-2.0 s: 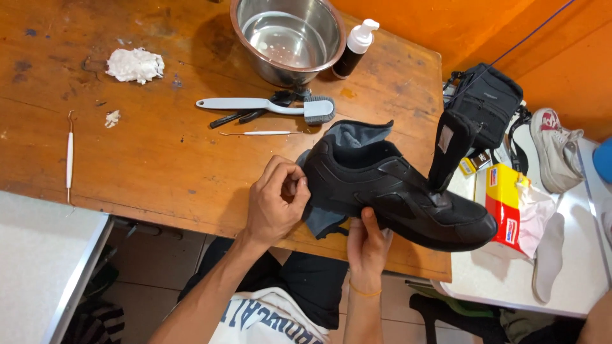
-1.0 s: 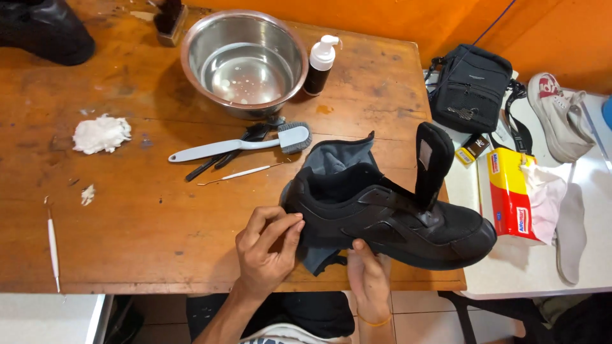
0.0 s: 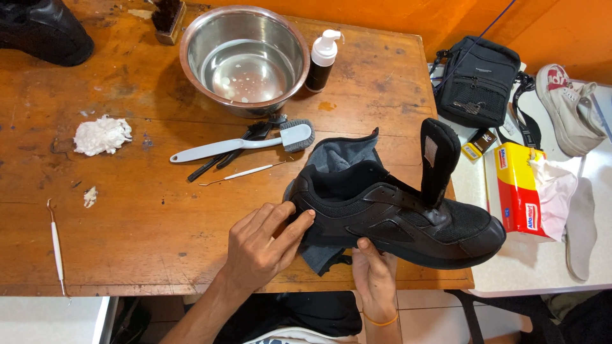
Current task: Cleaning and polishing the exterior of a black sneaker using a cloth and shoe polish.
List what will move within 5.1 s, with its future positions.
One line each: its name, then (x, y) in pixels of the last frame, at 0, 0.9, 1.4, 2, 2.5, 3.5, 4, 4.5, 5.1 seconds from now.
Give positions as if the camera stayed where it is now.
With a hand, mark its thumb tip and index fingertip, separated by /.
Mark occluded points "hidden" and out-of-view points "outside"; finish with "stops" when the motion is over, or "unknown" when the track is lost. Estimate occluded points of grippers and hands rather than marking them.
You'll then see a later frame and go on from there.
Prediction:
black sneaker with raised tongue: (394, 218) (394, 219) (394, 220) (388, 221) (389, 223) (387, 222) (395, 202) (409, 119) (400, 121)
left hand: (305, 218)/(312, 215) (308, 211)/(315, 211) (309, 218)/(301, 212) (299, 207)/(286, 214) (293, 206)/(298, 201) (288, 195)/(292, 182) (242, 163)/(244, 145) (313, 90)/(325, 91) (365, 141)/(335, 106)
right hand: (358, 239)/(382, 210) (358, 238)/(383, 210) (358, 238)/(377, 212) (356, 239)/(380, 212) (356, 240)/(383, 210) (357, 241)/(386, 210) (387, 232)/(383, 227) (406, 136)/(396, 125) (399, 136)/(393, 118)

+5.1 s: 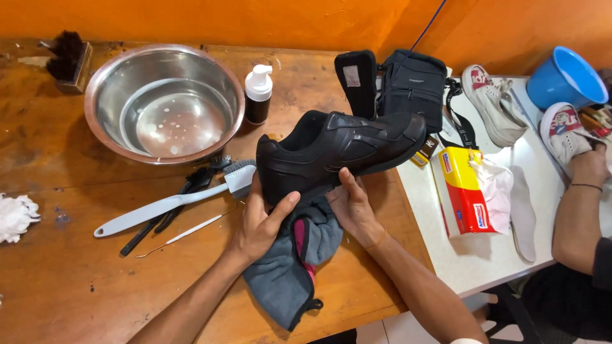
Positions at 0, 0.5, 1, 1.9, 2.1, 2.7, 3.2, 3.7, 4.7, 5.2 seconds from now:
black sneaker with raised tongue: (339, 153) (340, 152) (350, 159) (368, 183) (372, 183) (376, 185) (371, 180) (361, 161) (385, 144) (388, 146)
grey and pink cloth: (295, 256) (295, 256) (295, 256) (295, 256) (295, 256) (295, 256) (295, 256) (295, 256) (278, 245) (254, 231)
left hand: (304, 186)/(269, 146) (280, 186)/(263, 145) (269, 197)/(265, 155) (274, 204)/(266, 178) (275, 207)/(267, 182) (281, 205)/(273, 180) (294, 227)/(267, 151) (297, 225)/(263, 134) (295, 208)/(297, 200) (248, 182)/(261, 164)
right hand: (342, 166)/(334, 145) (328, 183)/(325, 155) (317, 194)/(336, 154) (321, 222)/(320, 210) (327, 224)/(326, 213) (330, 236)/(333, 221) (323, 223)/(323, 202) (329, 191)/(342, 163) (357, 162)/(369, 158) (359, 164)/(375, 155)

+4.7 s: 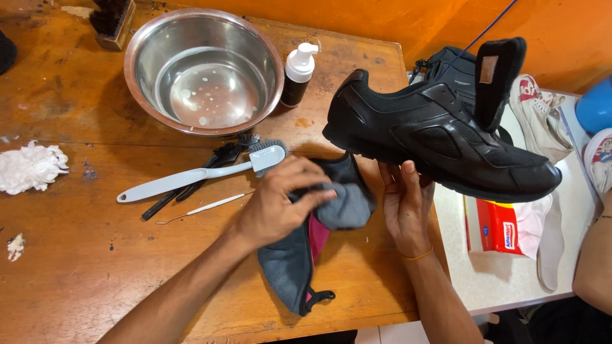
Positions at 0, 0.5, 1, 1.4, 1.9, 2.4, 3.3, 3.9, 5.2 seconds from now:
black sneaker with raised tongue: (438, 141) (440, 144) (457, 139) (450, 139) (455, 141) (465, 144) (460, 145) (369, 174) (367, 164)
grey and pink cloth: (311, 229) (286, 214) (303, 305) (265, 256) (312, 291) (315, 222) (344, 188) (287, 201) (287, 207)
left hand: (332, 194)/(335, 186) (288, 161)/(302, 144) (315, 197)/(234, 241) (283, 281)/(272, 269) (297, 228)/(296, 232) (327, 144)/(331, 144) (368, 85)/(358, 78) (318, 59)/(323, 60) (321, 106)/(337, 89)
right hand: (403, 156)/(417, 154) (405, 159)/(423, 152) (415, 158)/(430, 139) (408, 156)/(431, 136) (411, 155)/(432, 136) (427, 163)/(444, 151) (432, 204)/(435, 150) (385, 192)/(377, 155) (385, 185)/(380, 157)

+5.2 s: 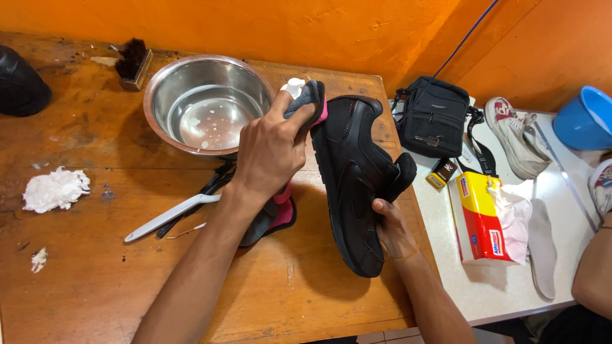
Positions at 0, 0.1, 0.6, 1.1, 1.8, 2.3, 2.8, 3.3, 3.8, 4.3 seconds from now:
black sneaker with raised tongue: (356, 182) (353, 184) (366, 176) (355, 181) (358, 177) (369, 171) (388, 167) (394, 163) (394, 160) (399, 160)
grey and pink cloth: (275, 205) (273, 209) (267, 184) (273, 190) (264, 187) (268, 191) (276, 201) (279, 208) (274, 214) (278, 215)
left hand: (305, 127)/(317, 114) (301, 130)/(315, 117) (320, 173)/(345, 160) (315, 136)/(323, 120) (322, 161)/(333, 143) (339, 184)/(342, 177) (352, 213)/(355, 202) (352, 250)/(346, 236) (340, 262)/(337, 253) (347, 270)/(348, 255)
right hand: (373, 200)/(367, 175) (372, 203)/(367, 177) (381, 181)/(363, 168) (367, 195)/(363, 174) (365, 185)/(365, 170) (377, 180)/(375, 165) (392, 169)/(384, 155) (401, 167)/(388, 155) (399, 161)/(401, 154) (410, 164)/(395, 151)

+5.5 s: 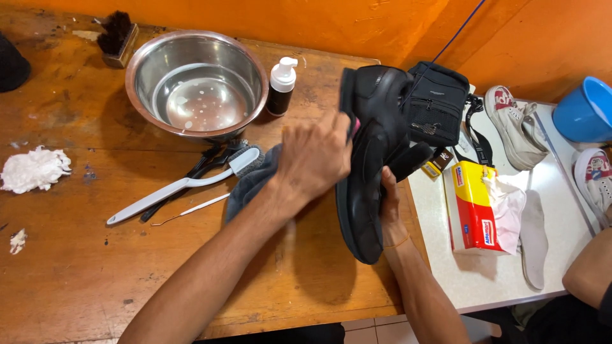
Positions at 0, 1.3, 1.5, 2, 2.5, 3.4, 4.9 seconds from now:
black sneaker with raised tongue: (371, 158) (386, 132) (394, 138) (413, 143) (378, 174) (356, 198) (370, 207)
grey and pink cloth: (256, 180) (324, 126) (328, 131) (340, 165) (279, 190) (246, 198) (258, 219)
left hand: (354, 137)/(338, 134) (378, 168)/(354, 80) (379, 190)/(362, 105) (374, 160)/(375, 117) (307, 105)/(316, 105) (275, 208)/(292, 198) (285, 225)/(273, 197)
right hand: (382, 168)/(363, 155) (471, 106)/(457, 99) (401, 107)/(399, 126) (430, 132)/(405, 155) (380, 190)/(405, 198) (340, 236)/(375, 252) (370, 224)/(373, 196)

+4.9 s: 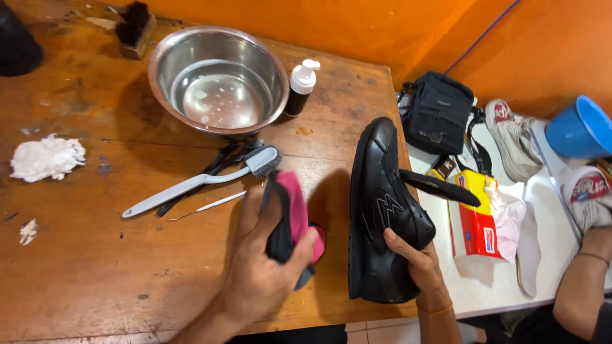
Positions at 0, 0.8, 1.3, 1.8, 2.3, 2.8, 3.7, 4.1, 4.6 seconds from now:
black sneaker with raised tongue: (385, 215) (372, 176) (388, 175) (376, 172) (371, 172) (402, 172) (415, 179) (422, 152) (405, 148)
grey and pink cloth: (289, 225) (282, 205) (282, 221) (313, 196) (292, 211) (268, 212) (285, 216) (290, 205) (302, 88)
left hand: (316, 232)/(303, 203) (353, 104)/(398, 64) (337, 160)/(379, 118) (357, 132)/(368, 103) (372, 118)/(377, 73) (347, 205)/(346, 193) (347, 277)/(352, 260) (292, 252)/(317, 202) (331, 106)/(306, 46)
right hand: (387, 232)/(388, 204) (351, 227)/(361, 190) (367, 215)/(392, 180) (345, 218)/(348, 192) (340, 222)/(352, 185) (371, 210)/(391, 181) (405, 192)/(427, 175) (421, 164)/(439, 143) (390, 161)/(401, 144)

